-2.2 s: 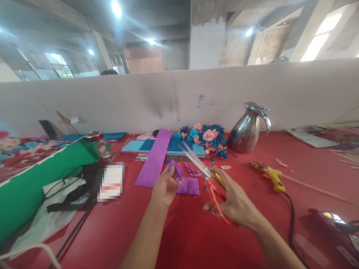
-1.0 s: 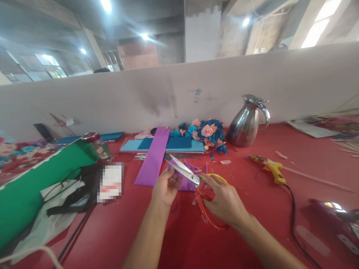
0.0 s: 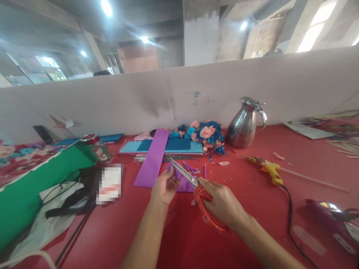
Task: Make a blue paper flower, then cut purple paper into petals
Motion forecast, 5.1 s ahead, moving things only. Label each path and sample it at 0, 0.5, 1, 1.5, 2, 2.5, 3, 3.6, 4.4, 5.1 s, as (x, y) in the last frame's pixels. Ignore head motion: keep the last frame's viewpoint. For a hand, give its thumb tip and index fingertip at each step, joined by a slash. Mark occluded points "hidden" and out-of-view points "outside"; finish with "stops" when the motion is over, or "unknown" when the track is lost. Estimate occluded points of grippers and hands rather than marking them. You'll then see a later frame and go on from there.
scissors with red and yellow handles: (199, 186) (203, 181) (216, 182) (220, 181) stops
stack of purple paper petals: (174, 171) (176, 170) (184, 174) (199, 179) (201, 177) (198, 177) (200, 178) (200, 177) (200, 177) (202, 179)
left hand: (174, 168)/(172, 163) (175, 168)/(174, 164) (187, 171)/(182, 167) (203, 180)/(200, 173) (199, 179)/(200, 170) (200, 178)/(196, 172) (202, 177)/(201, 175) (199, 177)/(200, 176) (198, 180)/(201, 175) (202, 181)/(202, 180)
right hand: (202, 196)/(195, 182) (205, 188)/(202, 177) (220, 185)/(218, 182) (205, 178)/(201, 179) (208, 176)/(204, 173) (206, 177)/(203, 177) (204, 180)/(203, 182) stops

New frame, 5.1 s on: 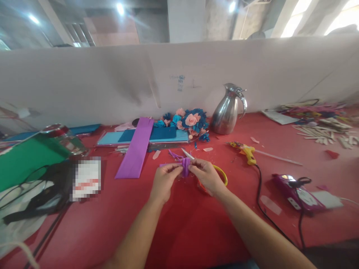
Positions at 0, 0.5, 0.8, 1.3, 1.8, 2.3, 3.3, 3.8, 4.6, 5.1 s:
left hand: (185, 168)/(186, 167) (183, 167)/(186, 166) (183, 167)/(184, 167) (184, 166)/(185, 167) (181, 165)/(178, 162) (180, 170)/(181, 158) (185, 167)/(185, 165) (181, 165)/(184, 167) (184, 168)/(187, 165) (185, 168)/(189, 169)
right hand: (188, 167)/(188, 170) (187, 166)/(188, 169) (187, 167)/(187, 170) (188, 167)/(189, 170) (189, 164)/(186, 164) (184, 169)/(180, 166) (185, 166)/(186, 168) (188, 165)/(187, 169) stops

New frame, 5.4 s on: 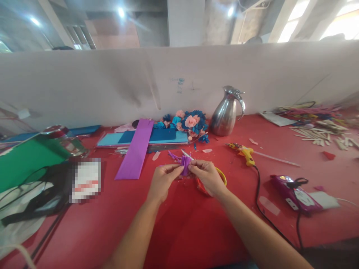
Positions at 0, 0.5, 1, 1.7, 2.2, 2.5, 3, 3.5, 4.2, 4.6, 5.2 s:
left hand: (184, 167)/(186, 165) (182, 167)/(186, 165) (185, 168)/(187, 167) (182, 168)/(187, 168) (186, 170)/(187, 167) (182, 167)/(184, 166) (180, 164)/(180, 165) (176, 164)/(174, 162) (181, 163)/(182, 160) (184, 166)/(182, 161) (183, 165)/(178, 159)
right hand: (187, 166)/(186, 170) (187, 165)/(187, 170) (186, 168)/(188, 172) (187, 167)/(188, 173) (187, 169)/(189, 171) (190, 165)/(191, 169) (192, 164)/(191, 165) (195, 165)/(194, 164) (191, 167)/(189, 168) (190, 167)/(189, 168) (187, 166)/(189, 166)

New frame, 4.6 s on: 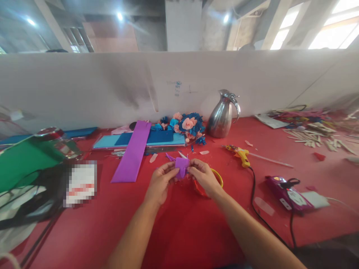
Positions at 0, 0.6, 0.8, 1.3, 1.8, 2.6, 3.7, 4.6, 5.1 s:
loose purple paper petal: hidden hidden hidden hidden (170, 160) (162, 154) (137, 171) stops
left hand: (181, 168)/(179, 163) (180, 167)/(175, 161) (182, 168)/(179, 165) (178, 167)/(178, 168) (169, 161)/(166, 163) (162, 162)/(162, 158) (179, 167)/(180, 166) (181, 167)/(176, 164) (179, 169)/(175, 163)
right hand: (187, 169)/(187, 170) (184, 168)/(186, 168) (185, 167)/(186, 169) (185, 167)/(186, 169) (186, 169)/(188, 170) (191, 163)/(193, 164) (187, 168)/(188, 169) stops

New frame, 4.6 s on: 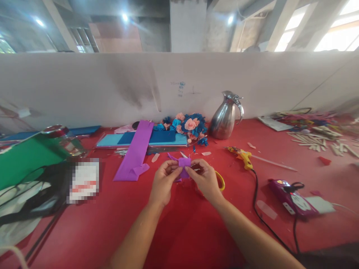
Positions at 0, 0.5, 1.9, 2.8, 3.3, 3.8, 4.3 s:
stack of purple paper petals: (184, 166) (185, 165) (183, 167) (183, 167) (194, 161) (198, 162) (184, 169)
left hand: (183, 167)/(178, 164) (182, 169)/(177, 163) (181, 166)/(183, 168) (178, 166)/(179, 167) (176, 165)/(176, 168) (177, 166)/(175, 167) (180, 166)/(179, 168)
right hand: (187, 168)/(189, 167) (188, 166)/(190, 167) (188, 166)/(187, 166) (188, 165)/(187, 166) (196, 159)/(197, 162) (195, 163)/(199, 163) (185, 167)/(186, 170)

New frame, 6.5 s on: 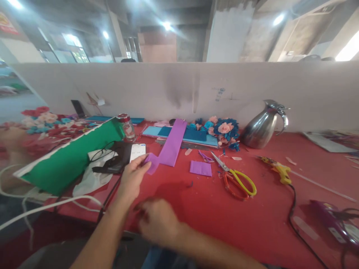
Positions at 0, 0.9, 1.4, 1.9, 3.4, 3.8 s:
stack of purple paper petals: (151, 163) (178, 177) (177, 175) (180, 173) (175, 159) (175, 159)
left hand: (151, 162)/(150, 154) (175, 181)/(178, 170) (174, 180)/(179, 170) (181, 172)/(179, 165) (167, 155)/(171, 151) (195, 166)/(190, 163)
right hand: (140, 220)/(131, 216) (184, 180)/(177, 170) (184, 180)/(177, 168) (184, 172)/(181, 166) (211, 155)/(206, 154) (220, 164)/(213, 162)

